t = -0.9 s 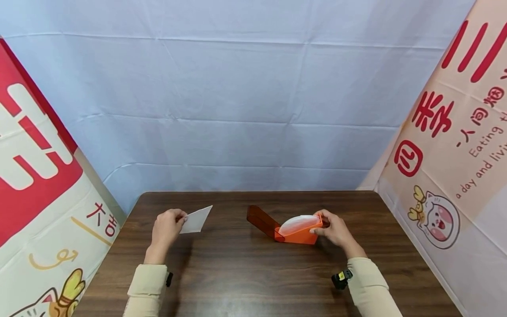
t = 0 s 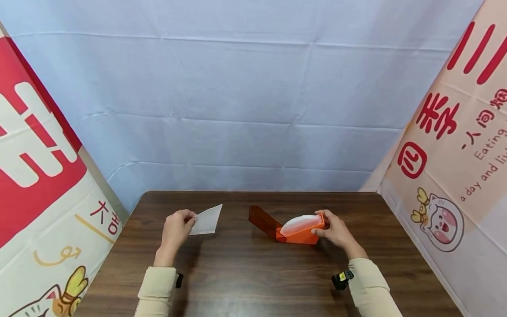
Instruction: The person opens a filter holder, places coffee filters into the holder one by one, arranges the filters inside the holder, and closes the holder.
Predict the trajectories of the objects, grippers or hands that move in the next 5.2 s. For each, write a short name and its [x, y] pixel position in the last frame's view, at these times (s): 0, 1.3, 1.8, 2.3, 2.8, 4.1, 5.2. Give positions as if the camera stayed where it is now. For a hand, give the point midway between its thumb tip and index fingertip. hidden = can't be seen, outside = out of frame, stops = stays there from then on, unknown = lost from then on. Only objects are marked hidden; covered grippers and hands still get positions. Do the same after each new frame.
white paper coffee filter: [206, 221] [223, 207] [233, 201] [243, 199] [256, 197] [290, 207] [297, 210]
left hand: [202, 218] [218, 206] [227, 200] [236, 197] [249, 195] [283, 203] [291, 208]

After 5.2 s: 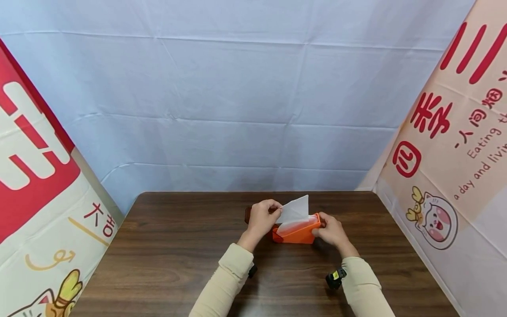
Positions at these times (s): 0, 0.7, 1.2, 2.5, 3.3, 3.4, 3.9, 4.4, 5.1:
white paper coffee filter: [294, 210] [300, 221] [300, 222] [300, 221] [301, 221] hidden hidden hidden hidden
left hand: [288, 208] [295, 218] [296, 220] [295, 223] [299, 225] [299, 226] [291, 223] [282, 218] [264, 212]

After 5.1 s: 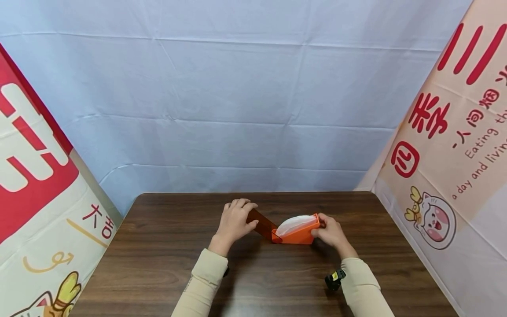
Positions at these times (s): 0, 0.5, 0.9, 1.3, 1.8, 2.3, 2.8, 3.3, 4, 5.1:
left hand: [263, 213] [256, 214] [255, 214] [256, 214] [261, 213] [268, 211] [275, 211] [286, 210] [303, 209] [316, 212]

